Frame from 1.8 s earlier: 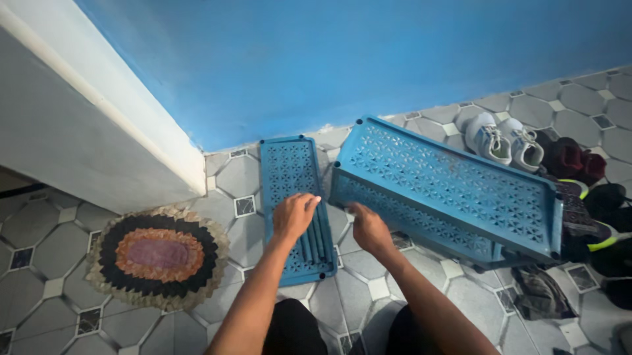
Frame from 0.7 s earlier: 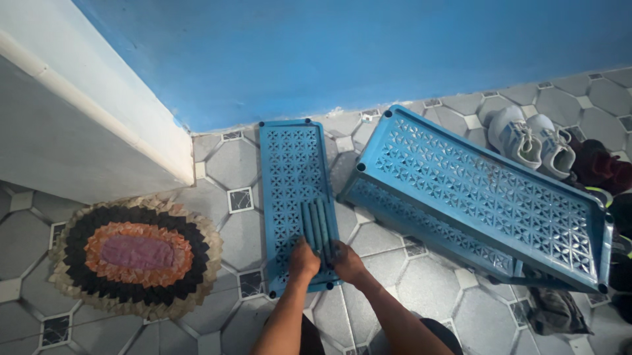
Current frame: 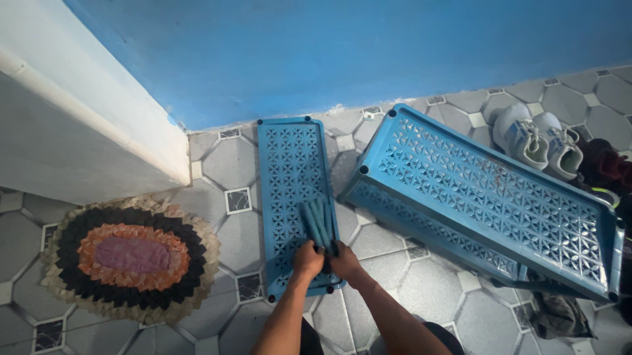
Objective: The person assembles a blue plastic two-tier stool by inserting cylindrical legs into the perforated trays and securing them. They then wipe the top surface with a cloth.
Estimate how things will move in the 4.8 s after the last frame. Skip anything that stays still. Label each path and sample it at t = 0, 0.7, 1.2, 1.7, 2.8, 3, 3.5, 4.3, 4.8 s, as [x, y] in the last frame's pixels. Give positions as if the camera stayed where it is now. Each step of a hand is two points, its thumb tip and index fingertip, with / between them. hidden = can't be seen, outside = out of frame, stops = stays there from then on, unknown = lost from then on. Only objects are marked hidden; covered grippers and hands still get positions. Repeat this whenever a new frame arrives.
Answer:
blue plastic tube leg: [312, 227] [320, 224] [346, 241] [370, 223] [463, 109] [453, 94] [436, 77] [425, 74] [423, 75]
left hand: [323, 247]/[317, 245] [315, 239]/[309, 228] [319, 232]/[314, 218] [342, 168]/[334, 154] [392, 147]/[384, 122] [391, 138]/[389, 119] [393, 130]/[389, 109] [392, 131]/[386, 109] [392, 129]/[385, 119]
right hand: [329, 255]/[333, 240] [323, 241]/[326, 230] [365, 206]/[364, 208] [383, 223]/[383, 213] [414, 128]/[421, 122] [406, 114]/[415, 108] [399, 104]/[405, 99] [396, 107]/[401, 101] [394, 105]/[403, 98]

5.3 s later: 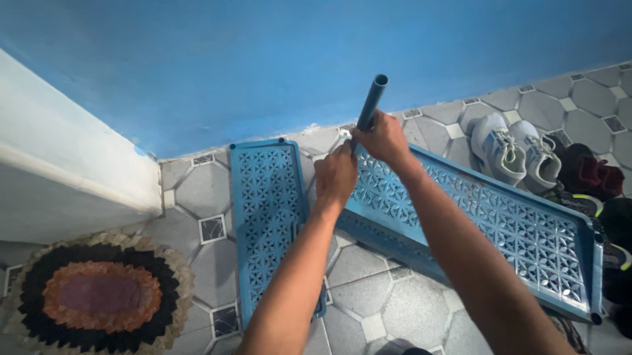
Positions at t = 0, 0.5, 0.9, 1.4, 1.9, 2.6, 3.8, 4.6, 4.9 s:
blue plastic tube leg: [368, 110] [364, 112] [364, 110] [362, 107] [362, 108] [373, 94] [367, 104] stops
left hand: [354, 154]/[350, 142] [350, 149]/[349, 129] [349, 147]/[344, 146] [347, 146]/[342, 143] [345, 150]/[347, 132] [347, 151]/[348, 133] [349, 160]/[355, 141] stops
right hand: [353, 131]/[365, 123] [369, 107]/[367, 93] [368, 109]/[373, 97] [358, 106]/[357, 83] [350, 67]/[360, 96] [375, 54]/[367, 87] [365, 63]/[360, 96] [353, 77]/[358, 104] [359, 70]/[361, 98]

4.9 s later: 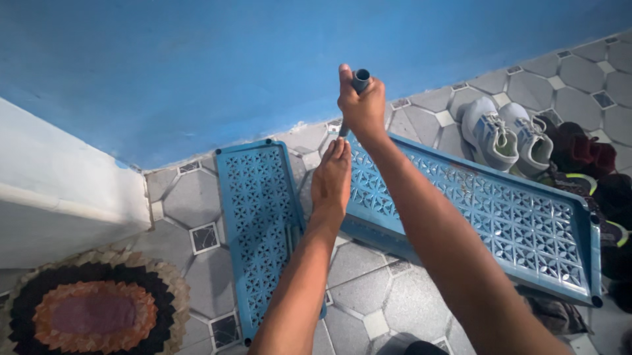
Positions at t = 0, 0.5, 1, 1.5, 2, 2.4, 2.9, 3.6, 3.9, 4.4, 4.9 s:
blue plastic tube leg: hidden hidden hidden hidden [297, 269] [301, 256] [275, 248] [417, 221] [542, 237] outside outside
left hand: [338, 163]/[344, 143] [335, 165]/[344, 144] [335, 180]/[337, 167] [291, 215]/[288, 213] [273, 259]/[271, 249] [259, 275]/[254, 264] [289, 249]/[268, 241] [422, 247]/[416, 225] [471, 243]/[455, 212] [536, 250]/[526, 243] [554, 257]/[550, 212]
right hand: [343, 68]/[347, 97] [342, 68]/[348, 99] [344, 145]/[357, 123] [316, 218]/[314, 213] [303, 273]/[296, 257] [301, 297]/[301, 278] [287, 281]/[289, 267] [402, 236]/[416, 223] [526, 232]/[531, 222] [626, 227]/[609, 234] outside

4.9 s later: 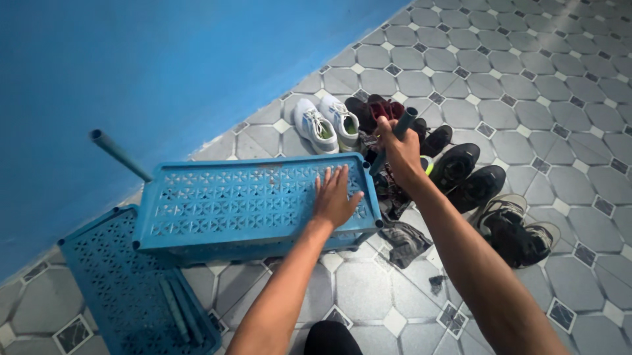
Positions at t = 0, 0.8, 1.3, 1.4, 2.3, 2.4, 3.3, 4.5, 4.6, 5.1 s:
blue plastic tube leg: [393, 141] [380, 134] [381, 132] [380, 131] [388, 128] [401, 135] [395, 132] [382, 133] [381, 133] [383, 128]
left hand: [362, 194]/[345, 164] [368, 194]/[344, 167] [366, 196]/[344, 168] [366, 195]/[345, 167] [366, 196]/[344, 168] [369, 200]/[350, 172] [367, 235]/[358, 185] [353, 237]/[359, 185] stops
right hand: [381, 120]/[377, 137] [368, 111]/[366, 135] [374, 106]/[370, 131] [371, 108]/[368, 133] [376, 111]/[374, 132] [395, 111]/[388, 127] [394, 99]/[391, 121] [374, 107]/[371, 132] [373, 108]/[370, 132] [379, 104]/[376, 126]

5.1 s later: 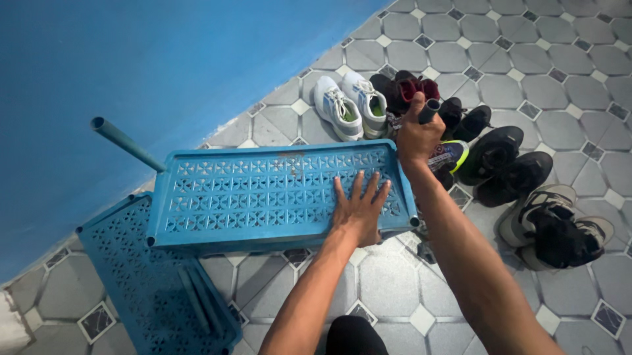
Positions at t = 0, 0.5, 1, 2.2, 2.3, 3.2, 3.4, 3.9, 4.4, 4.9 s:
blue plastic tube leg: [421, 122] [419, 128] [422, 124] [423, 126] [424, 126] [420, 135] [417, 135] [417, 136] [418, 138] [413, 142]
right hand: [419, 94]/[411, 119] [411, 101]/[407, 130] [417, 96]/[407, 122] [417, 98]/[408, 123] [421, 98]/[409, 122] [421, 86]/[418, 122] [426, 80]/[417, 113] [442, 76]/[423, 100] [411, 122]/[417, 106] [424, 123]/[433, 123]

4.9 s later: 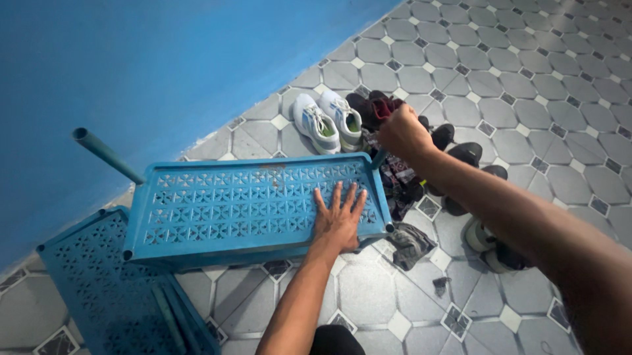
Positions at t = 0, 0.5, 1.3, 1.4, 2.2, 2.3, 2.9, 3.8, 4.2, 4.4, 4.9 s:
blue plastic tube leg: [384, 151] [383, 153] [400, 141] stops
blue plastic tube leg: hidden hidden hidden hidden hidden hidden [188, 321] [127, 326] [90, 299] [99, 280] [108, 269]
left hand: [351, 240]/[364, 189] [351, 245]/[363, 191] [356, 256]/[342, 205] [347, 252]/[329, 209] [134, 296]/[112, 283] [125, 308]/[104, 297] outside/[117, 348] [137, 329]/[110, 329] [106, 296]/[98, 295] [112, 288]/[107, 275] [135, 290]/[130, 282]
right hand: [393, 134]/[401, 134] [398, 143]/[399, 139] [364, 152]/[369, 141] [355, 164]/[356, 157] [174, 268]/[180, 253] [154, 304]/[157, 293] [197, 331]/[186, 322] outside/[161, 350] [132, 339]/[131, 316] [141, 293]/[147, 280] [83, 266]/[89, 254]

